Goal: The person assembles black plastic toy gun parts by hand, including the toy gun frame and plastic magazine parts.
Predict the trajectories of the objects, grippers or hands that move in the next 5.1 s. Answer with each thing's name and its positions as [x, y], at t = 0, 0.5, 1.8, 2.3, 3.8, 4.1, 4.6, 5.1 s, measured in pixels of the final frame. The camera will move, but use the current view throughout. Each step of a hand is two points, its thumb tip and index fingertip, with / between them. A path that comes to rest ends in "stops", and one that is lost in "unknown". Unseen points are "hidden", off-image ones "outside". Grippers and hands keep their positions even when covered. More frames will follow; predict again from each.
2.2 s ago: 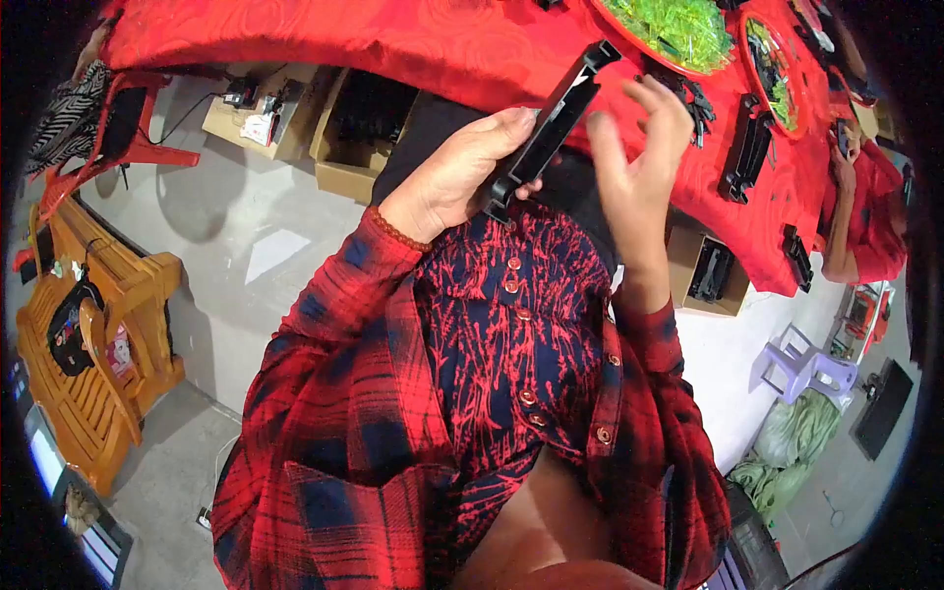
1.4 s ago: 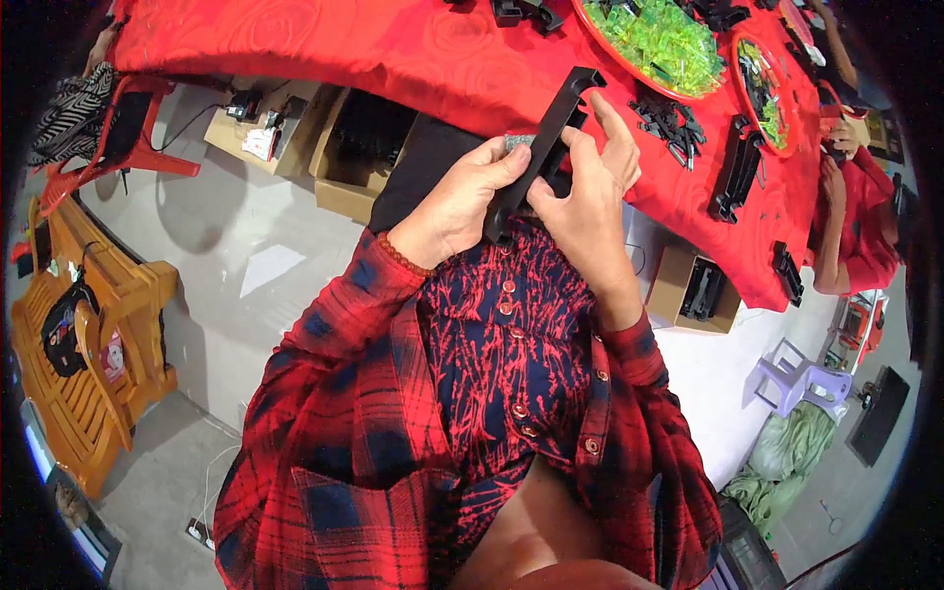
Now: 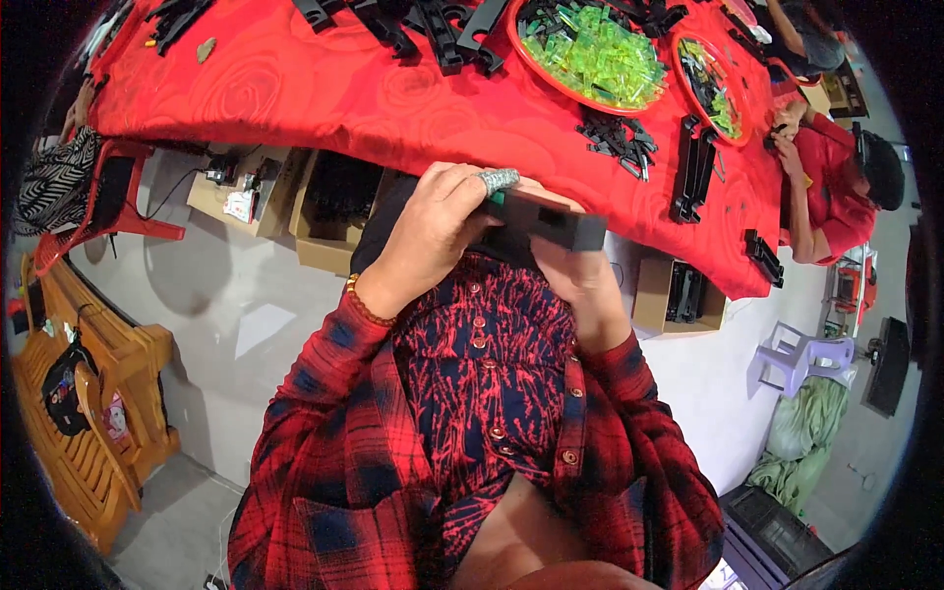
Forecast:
long black plastic toy gun part: [538, 218] [489, 171] [502, 190] [479, 176] [471, 172] [471, 173] [478, 202] [457, 227]
left hand: [487, 223]/[506, 180] [455, 171]/[491, 173] [479, 198]/[495, 192] [469, 182]/[488, 182] [451, 174]/[472, 168] [448, 174]/[474, 172] [448, 176]/[480, 188] [436, 175]/[477, 207]
right hand: [550, 207]/[519, 184] [537, 183]/[540, 164] [500, 223]/[517, 179] [505, 211]/[519, 171] [490, 189]/[490, 171] [485, 192]/[489, 175] [543, 181]/[526, 140] [546, 224]/[533, 190]

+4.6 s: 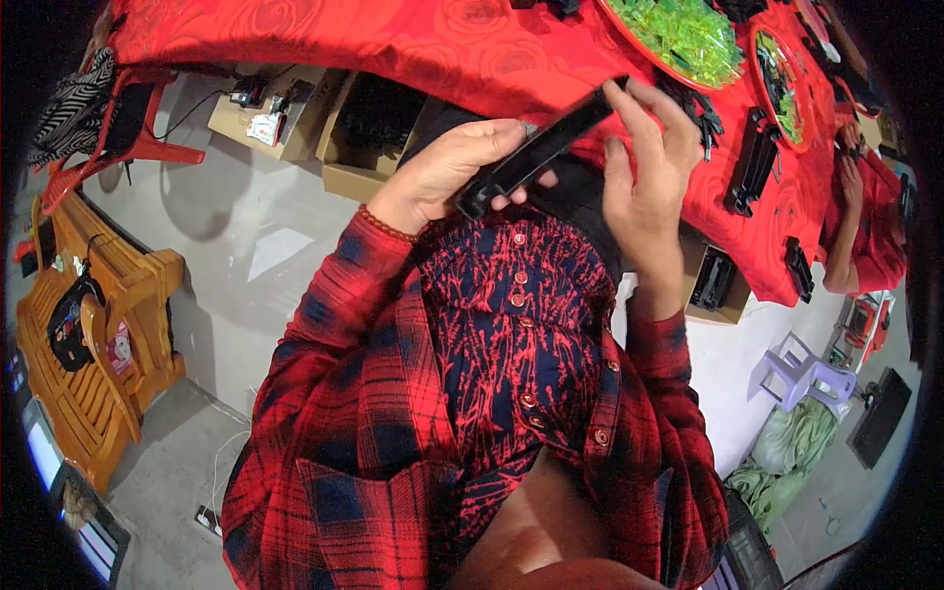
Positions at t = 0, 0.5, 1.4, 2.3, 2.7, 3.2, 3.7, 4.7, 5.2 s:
long black plastic toy gun part: [543, 147] [513, 171] [512, 101] [373, 18] outside outside [571, 110] [573, 142] [574, 145]
left hand: [513, 114]/[544, 133] [501, 110]/[536, 153] [497, 93]/[522, 86] outside outside outside [556, 90]/[586, 108] [557, 158]/[549, 166] [565, 154]/[568, 159]
right hand: [617, 139]/[610, 93] [609, 185]/[603, 147] [535, 205]/[556, 153] [728, 129]/[710, 150] [417, 194]/[371, 172] [667, 195]/[639, 166] [647, 138]/[637, 119] [615, 82]/[599, 77] [608, 87]/[596, 80]

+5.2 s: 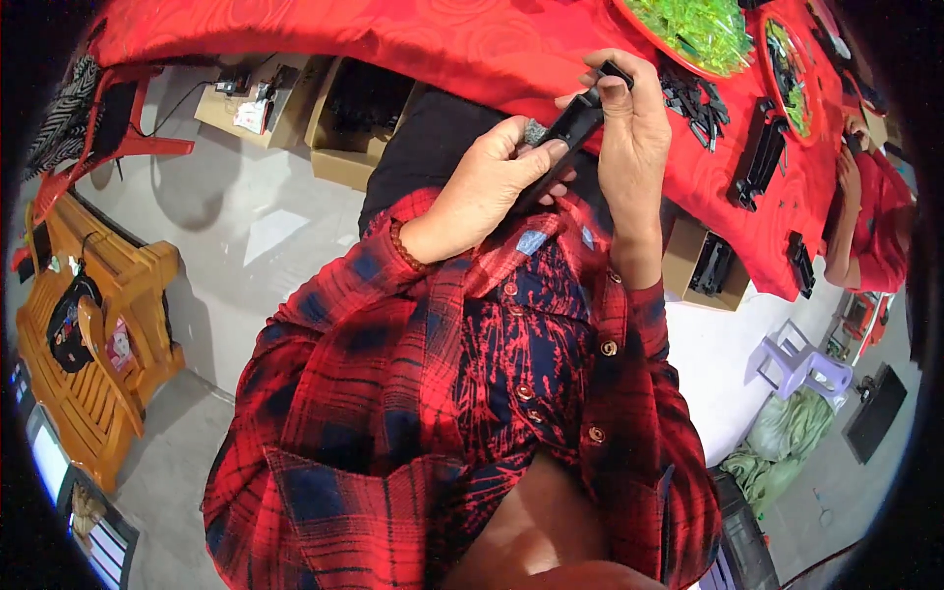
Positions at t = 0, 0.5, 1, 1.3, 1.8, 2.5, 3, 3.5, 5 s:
long black plastic toy gun part: [566, 133] [566, 138] [568, 141] [577, 142] [567, 166] [568, 141] [577, 123] [592, 125] [586, 134]
left hand: [556, 142]/[560, 147] [560, 151]/[561, 153] [557, 147]/[573, 148] [568, 158]/[560, 156] [549, 181]/[546, 144] [544, 185]/[577, 151] [549, 154]/[579, 124] [546, 102]/[583, 122] [575, 145]/[588, 155]
right hand: [604, 71]/[591, 63] [601, 85]/[598, 72] [618, 78]/[602, 63] [590, 114]/[593, 83] [564, 156]/[566, 127] [623, 70]/[605, 60] [655, 51]/[639, 39] [698, 56]/[675, 33] [628, 77]/[616, 61]

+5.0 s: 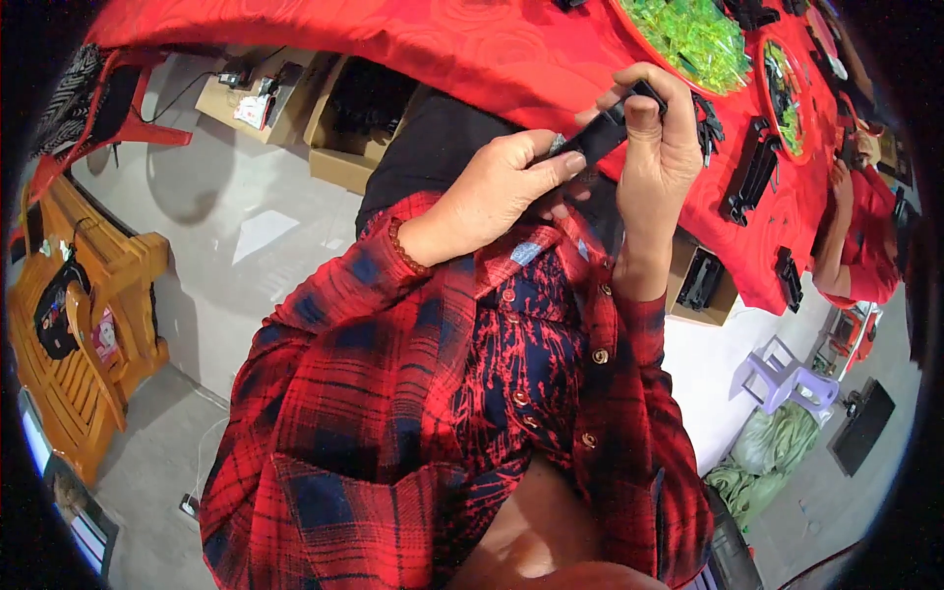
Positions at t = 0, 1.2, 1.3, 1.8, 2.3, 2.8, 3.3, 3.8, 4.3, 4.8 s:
long black plastic toy gun part: [590, 145] [561, 119] [560, 117] [535, 96] [515, 106] [518, 101] [520, 101] [530, 110] [521, 118] [548, 111]
left hand: [579, 155]/[589, 166] [551, 85]/[587, 120] [549, 83]/[587, 121] [516, 76]/[548, 76] [491, 84]/[533, 93] [491, 80]/[533, 95] [491, 71]/[539, 80] [504, 78]/[543, 97] [499, 82]/[541, 112] [562, 120]/[558, 119]
right hand: [634, 92]/[624, 77] [612, 31]/[589, 24] [609, 30]/[588, 23] [538, 97]/[557, 72] [513, 110]/[531, 99] [513, 110]/[531, 97] [533, 100]/[566, 65] [541, 89]/[560, 77] [569, 88]/[573, 71] [693, 39]/[696, 35]

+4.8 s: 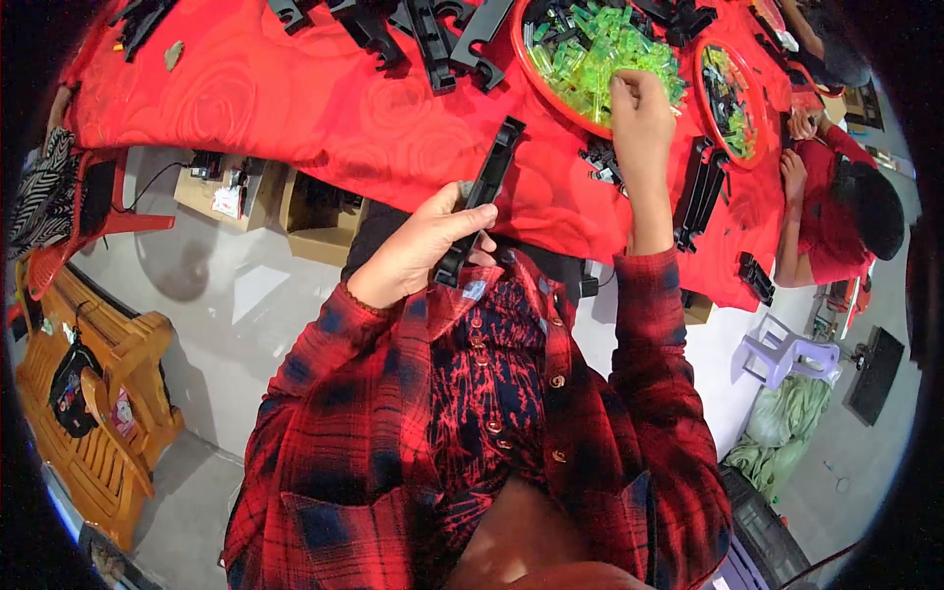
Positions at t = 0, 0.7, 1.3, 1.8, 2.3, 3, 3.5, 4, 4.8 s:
long black plastic toy gun part: [481, 198] [468, 211] [464, 208] stops
left hand: [492, 207]/[492, 199] [477, 228]/[468, 230] [471, 223]/[475, 221] [467, 222]/[473, 219] [465, 220]/[472, 219] stops
right hand: [619, 80]/[622, 73] [575, 105]/[578, 91] [485, 171]/[481, 160] [477, 174]/[478, 161] [478, 172]/[481, 161] [478, 172]/[482, 163] [472, 172]/[477, 164] [473, 168]/[481, 155] [470, 171]/[478, 164]

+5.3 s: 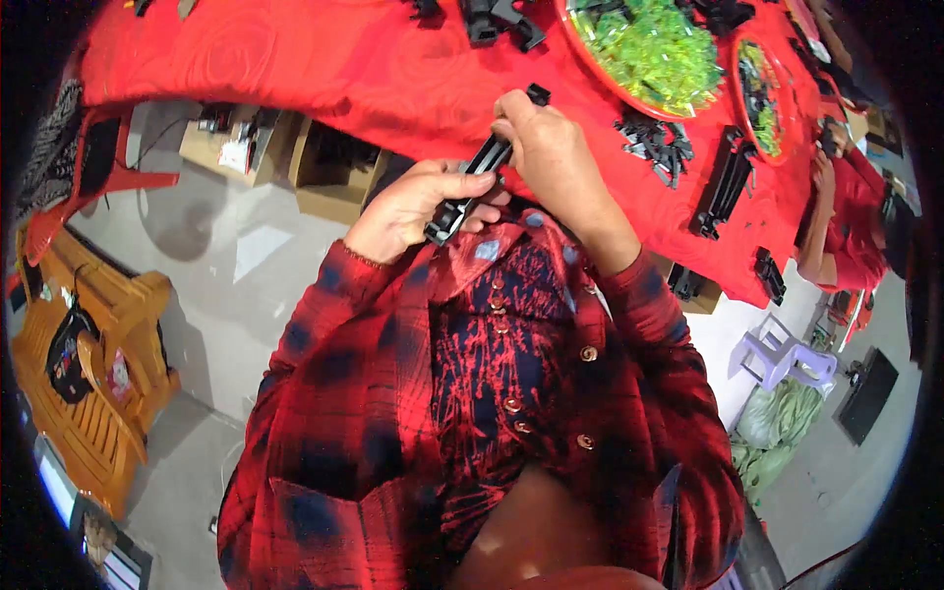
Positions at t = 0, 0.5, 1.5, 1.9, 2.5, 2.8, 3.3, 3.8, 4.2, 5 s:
long black plastic toy gun part: [485, 164] [504, 149] [482, 173] [485, 185] [478, 194] [478, 196] [490, 190] [481, 229] [475, 178] [499, 191]
left hand: [485, 174]/[497, 180] [500, 182]/[505, 175] [449, 162]/[500, 176] [461, 179]/[494, 174] [456, 188]/[479, 198] [454, 192]/[475, 201] [457, 187]/[482, 187] [468, 207]/[473, 160] [452, 203]/[430, 146] [465, 224]/[456, 147]
right hand: [501, 126]/[513, 122] [646, 31]/[650, 31] [533, 179]/[521, 163] [491, 213]/[500, 159] [482, 217]/[494, 177] [480, 219]/[493, 179] [491, 215]/[508, 173] [513, 259]/[485, 222] [558, 188]/[568, 153] [560, 195]/[555, 191]

